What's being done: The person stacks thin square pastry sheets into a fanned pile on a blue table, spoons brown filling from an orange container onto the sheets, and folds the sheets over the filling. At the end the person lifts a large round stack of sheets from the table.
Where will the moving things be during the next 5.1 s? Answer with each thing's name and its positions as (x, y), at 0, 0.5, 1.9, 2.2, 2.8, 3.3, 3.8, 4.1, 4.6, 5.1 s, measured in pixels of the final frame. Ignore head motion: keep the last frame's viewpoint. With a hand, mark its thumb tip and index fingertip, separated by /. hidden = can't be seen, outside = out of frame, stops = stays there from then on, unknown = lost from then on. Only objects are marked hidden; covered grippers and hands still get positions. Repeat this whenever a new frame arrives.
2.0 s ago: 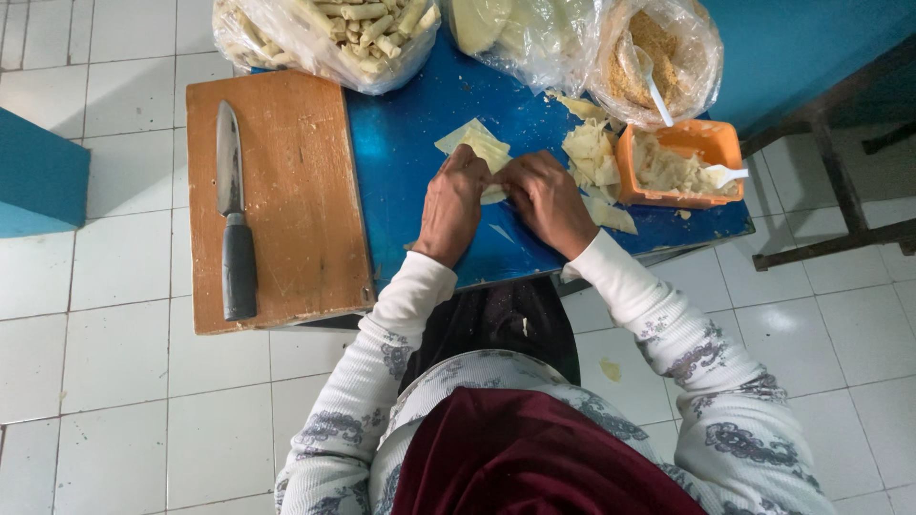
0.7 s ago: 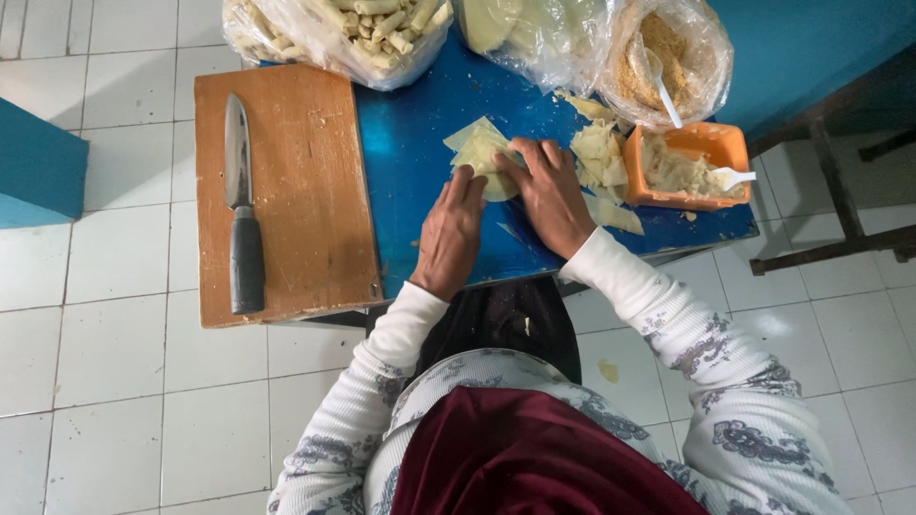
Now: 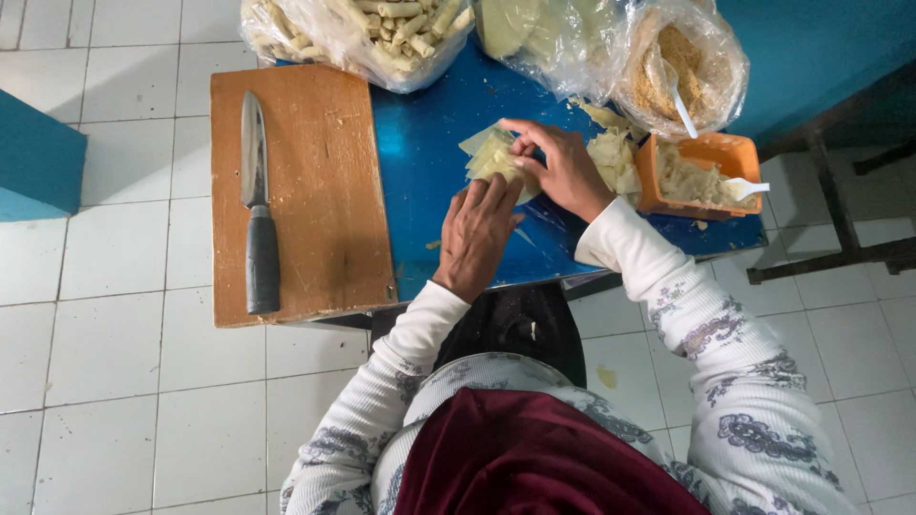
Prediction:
white plastic spoon: (678, 100) (678, 100) (678, 100) (678, 100) (678, 100) (661, 89) (675, 99) (683, 87) (521, 173) (522, 169)
thin pastry sheet: hidden (508, 174) (491, 172) (487, 168) (504, 177) stops
left hand: (520, 223)/(518, 177) (510, 213)/(509, 190) (478, 178)/(482, 173) (460, 173)/(464, 168) (498, 188)/(498, 181) (489, 184)/(468, 166) (480, 184)/(463, 166) (481, 183)/(472, 167) (477, 181)/(468, 167) (479, 175)/(468, 157)
right hand: (519, 162)/(505, 120) (529, 8)/outside (495, 176)/(500, 171) (497, 177)/(500, 173) (568, 197)/(546, 170) (669, 113)/(681, 111) (695, 107)/(695, 103) (710, 109)/(706, 102) (552, 174)/(552, 168) (554, 164)/(554, 164)

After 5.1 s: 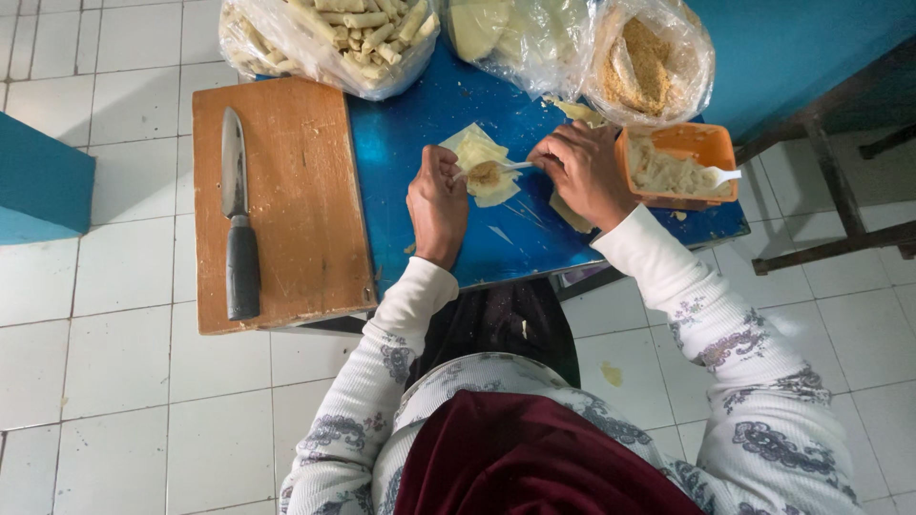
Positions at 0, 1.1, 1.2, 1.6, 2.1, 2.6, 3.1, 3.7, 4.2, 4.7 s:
white plastic spoon: (504, 169) (638, 72) (653, 98) stops
left hand: (463, 177)/(451, 159) (466, 182)/(455, 157) (467, 183)/(456, 158) (469, 183)/(458, 157) (479, 180)/(467, 157) (480, 176)/(478, 169) (479, 193)/(478, 176) (469, 164)/(471, 162) (470, 171)/(469, 167) (471, 177)/(473, 160)
right hand: (536, 162)/(536, 162) (630, 112)/(620, 107) (571, 150)/(559, 145) (519, 173)/(523, 167) (512, 186)/(504, 174) (498, 170)/(508, 164) (497, 188)/(497, 174) (487, 180)/(491, 167) (490, 174)/(490, 158) (490, 172)/(488, 156)

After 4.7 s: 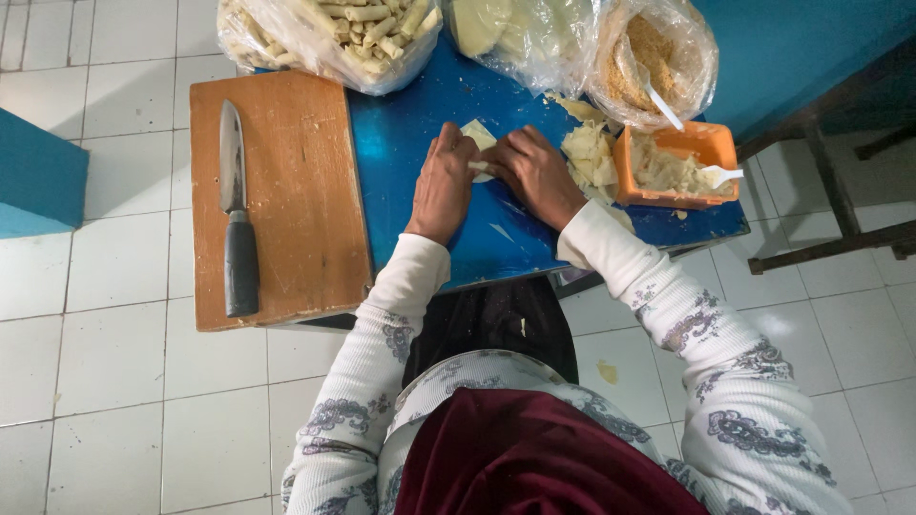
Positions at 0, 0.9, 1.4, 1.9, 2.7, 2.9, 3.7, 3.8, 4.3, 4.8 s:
white plastic spoon: (655, 96) (655, 96) (655, 96) (654, 91) (653, 85) (658, 92) (610, 115) (561, 153) (491, 219) (491, 225)
thin pastry sheet: (479, 166) (483, 140) (495, 130) hidden hidden hidden hidden hidden hidden hidden
thin pastry sheet: hidden hidden hidden (486, 153) (491, 153) (497, 157) (471, 212) stops
left hand: (471, 174)/(473, 157) (477, 201)/(478, 169) (477, 196)/(479, 171) (464, 164)/(448, 133) (460, 155)/(463, 127) (479, 141)/(475, 117) (439, 214)/(433, 200) (445, 230)/(433, 206) (445, 235)/(436, 219) (447, 230)/(443, 227)
right hand: (491, 169)/(489, 153) (510, 136)/(475, 109) (499, 131)/(489, 114) outside (673, 102)/(676, 101) (675, 104)/(675, 104) (651, 138)/(640, 130) (605, 173)/(590, 166) (528, 224)/(519, 217) (537, 233)/(521, 223)

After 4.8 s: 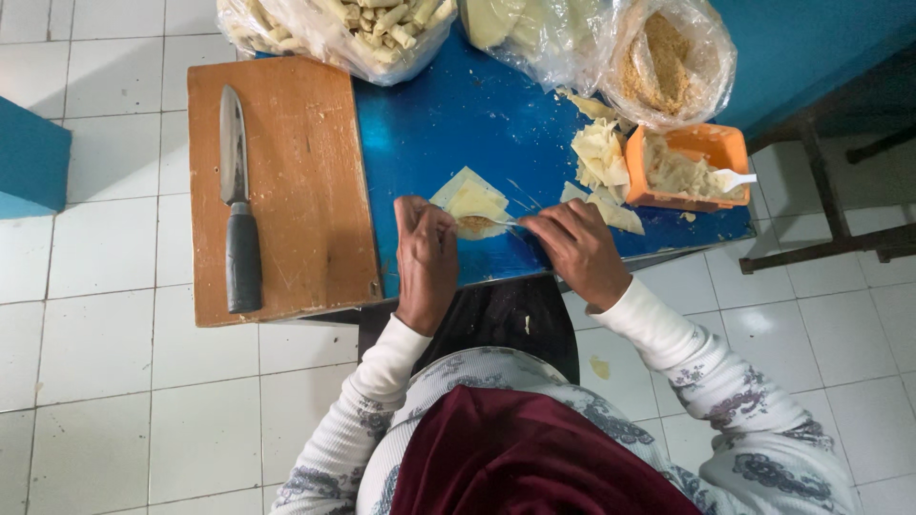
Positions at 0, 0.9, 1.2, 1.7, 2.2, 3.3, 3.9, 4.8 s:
white plastic spoon: (497, 222) (669, 99) stops
thin pastry sheet: (474, 212) (475, 210) (476, 210) (475, 211) (475, 214) (473, 209) (472, 208) (465, 185)
left hand: (451, 225)/(447, 223) (453, 226)/(451, 227) (455, 228)/(453, 226) (460, 220)/(459, 217) (474, 243)/(465, 218) (465, 207)/(463, 209) (465, 209)/(465, 201) (467, 239)/(467, 213)
right hand: (542, 231)/(527, 221) (564, 183)/(558, 174) (511, 221)/(514, 209) (504, 227)/(495, 212) (493, 214)/(495, 209) (479, 213)/(480, 205) (479, 210)/(478, 199) (473, 194)/(456, 166)

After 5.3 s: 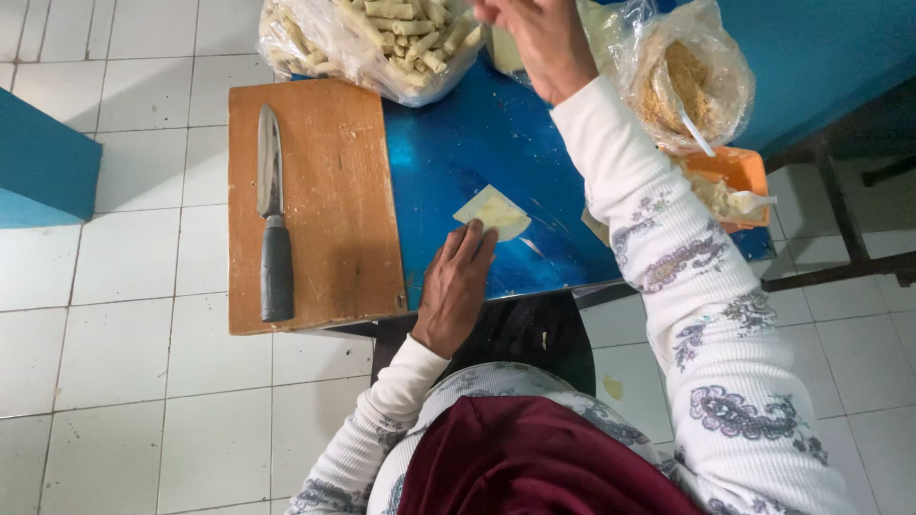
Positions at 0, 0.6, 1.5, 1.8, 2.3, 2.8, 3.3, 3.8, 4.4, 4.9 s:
white plastic spoon: (690, 124) (688, 125) (695, 108) (701, 107) (702, 111) (702, 103) (534, 205) (513, 222) (687, 118) (685, 111)
left hand: (487, 257)/(491, 229) (480, 261)/(492, 233) (482, 259)/(489, 233) (481, 260)/(489, 233) (479, 260)/(489, 234) (470, 246)/(463, 222) (470, 236)/(456, 228) (463, 231)/(457, 230) (468, 231)/(465, 232) (473, 227)/(468, 226)
right hand: outside (700, 114)/(712, 112) (726, 120)/(727, 120) (734, 122)/(731, 130) (730, 127)/(726, 120) (731, 117)/(726, 109) (570, 208)/(565, 202) (558, 225)/(539, 213) (726, 150)/(719, 156) (537, 219)/(533, 210)

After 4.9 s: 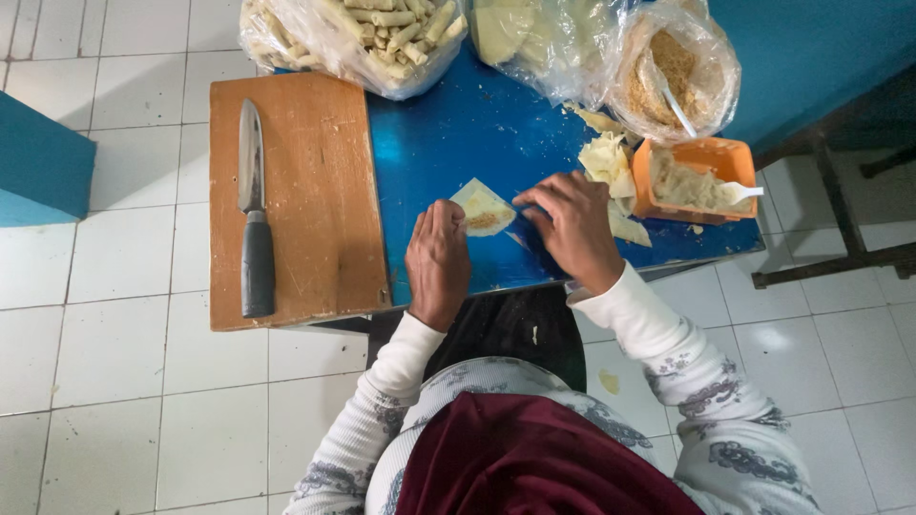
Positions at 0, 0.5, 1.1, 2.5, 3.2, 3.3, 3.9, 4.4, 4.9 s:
left hand: (461, 221)/(456, 220) (465, 221)/(458, 215) (465, 223)/(460, 214) (467, 224)/(462, 211) (485, 240)/(475, 210) (484, 241)/(476, 211) (471, 204)/(473, 204) (478, 213)/(473, 209) (475, 201)/(470, 203)
right hand: (526, 213)/(522, 204) (517, 215)/(520, 207) (514, 214)/(520, 210) (516, 212)/(521, 207) (500, 225)/(497, 217) (499, 220)/(499, 214) (496, 207)/(489, 199) (490, 219)/(492, 205) (487, 212)/(490, 198)

